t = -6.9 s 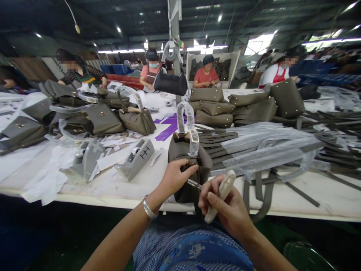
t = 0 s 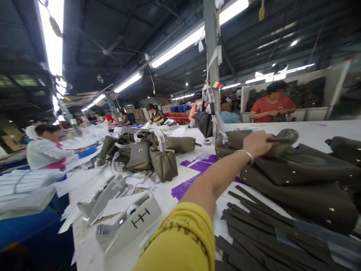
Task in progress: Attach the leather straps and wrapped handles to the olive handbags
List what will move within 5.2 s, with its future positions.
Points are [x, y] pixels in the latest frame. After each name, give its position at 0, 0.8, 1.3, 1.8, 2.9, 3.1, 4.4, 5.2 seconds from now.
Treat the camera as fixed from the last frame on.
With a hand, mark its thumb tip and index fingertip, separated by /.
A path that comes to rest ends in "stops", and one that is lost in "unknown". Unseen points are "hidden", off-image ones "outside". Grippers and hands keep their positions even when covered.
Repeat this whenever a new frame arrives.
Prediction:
olive handbag with gold buckles: [262, 143] outside outside outside outside outside outside outside
left hand: [278, 141]/[271, 142] outside/[130, 258] outside outside unknown

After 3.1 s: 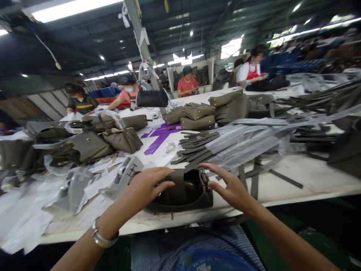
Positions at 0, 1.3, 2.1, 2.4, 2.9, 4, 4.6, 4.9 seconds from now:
olive handbag with gold buckles: [179, 191] [165, 187] [178, 194] [178, 194] [178, 194] [178, 194] [178, 194] [183, 195]
plastic-wrapped olive leather strap: hidden [256, 139] [145, 127] [135, 163] [113, 174] [112, 185] [110, 194] [152, 208]
left hand: [173, 184]/[177, 174] [211, 186]/[215, 164] [116, 141]/[121, 141] [126, 166]/[120, 177] [170, 159]/[167, 164] [165, 170]/[170, 170] [196, 166]/[191, 174] [192, 167]/[182, 178]
right hand: [209, 180]/[204, 164] [261, 139]/[262, 146] [200, 102]/[182, 114] [194, 139]/[188, 143] [188, 148]/[183, 148] [211, 161]/[208, 149] [210, 175]/[205, 155] [208, 188]/[204, 174]

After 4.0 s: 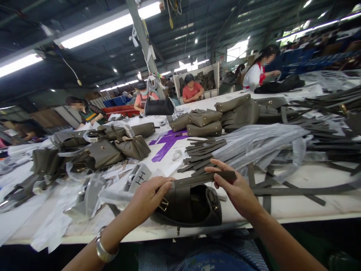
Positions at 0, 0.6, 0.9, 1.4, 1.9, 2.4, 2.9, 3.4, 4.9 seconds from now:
plastic-wrapped olive leather strap: [121, 197] [120, 207] [157, 222] [159, 225] [163, 228] [158, 237] [160, 239] [162, 233] [155, 238]
left hand: [170, 183]/[175, 182] [200, 180]/[195, 187] [196, 181]/[187, 191] [192, 189]/[182, 197] [196, 195]/[191, 187] [196, 189]/[187, 205] [202, 188]/[195, 203] [197, 187]/[190, 202] [194, 187]/[198, 190]
right hand: [215, 174]/[212, 162] [213, 190]/[208, 169] [212, 203]/[209, 187] [210, 199]/[206, 186] [211, 198]/[207, 185] [210, 199]/[206, 188] [211, 197]/[205, 187] [208, 196]/[203, 186] [206, 194]/[199, 189]

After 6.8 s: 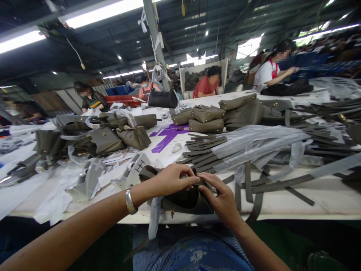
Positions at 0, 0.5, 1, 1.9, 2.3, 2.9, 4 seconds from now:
plastic-wrapped olive leather strap: [155, 215] [157, 213] [171, 216] [169, 221] [165, 224] [161, 218] [169, 220]
left hand: [199, 179]/[195, 183] [197, 182]/[189, 189] [198, 184]/[192, 191] [201, 191]/[201, 182] [201, 197]/[201, 186] [196, 192]/[196, 184] [197, 191]/[192, 181]
right hand: [201, 186]/[198, 176] [196, 189]/[198, 180] [197, 188]/[197, 183] [202, 192]/[200, 183] [204, 191]/[201, 190] [222, 193]/[219, 192] [203, 191]/[203, 190]

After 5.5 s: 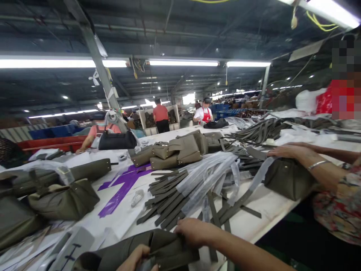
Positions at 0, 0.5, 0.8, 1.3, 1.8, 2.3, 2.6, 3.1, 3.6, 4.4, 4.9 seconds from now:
plastic-wrapped olive leather strap: hidden hidden outside outside outside outside outside outside outside outside [77, 258]
white-handled metal tool: hidden hidden [202, 200] [185, 263] [183, 270] [178, 270] [189, 204] hidden hidden hidden hidden
right hand: [188, 247]/[179, 244] [194, 237]/[183, 228] [193, 212]/[188, 207] outside outside outside [175, 215]/[177, 218] [137, 266]/[134, 258] [124, 252]/[109, 224] outside [82, 260]/[107, 257]

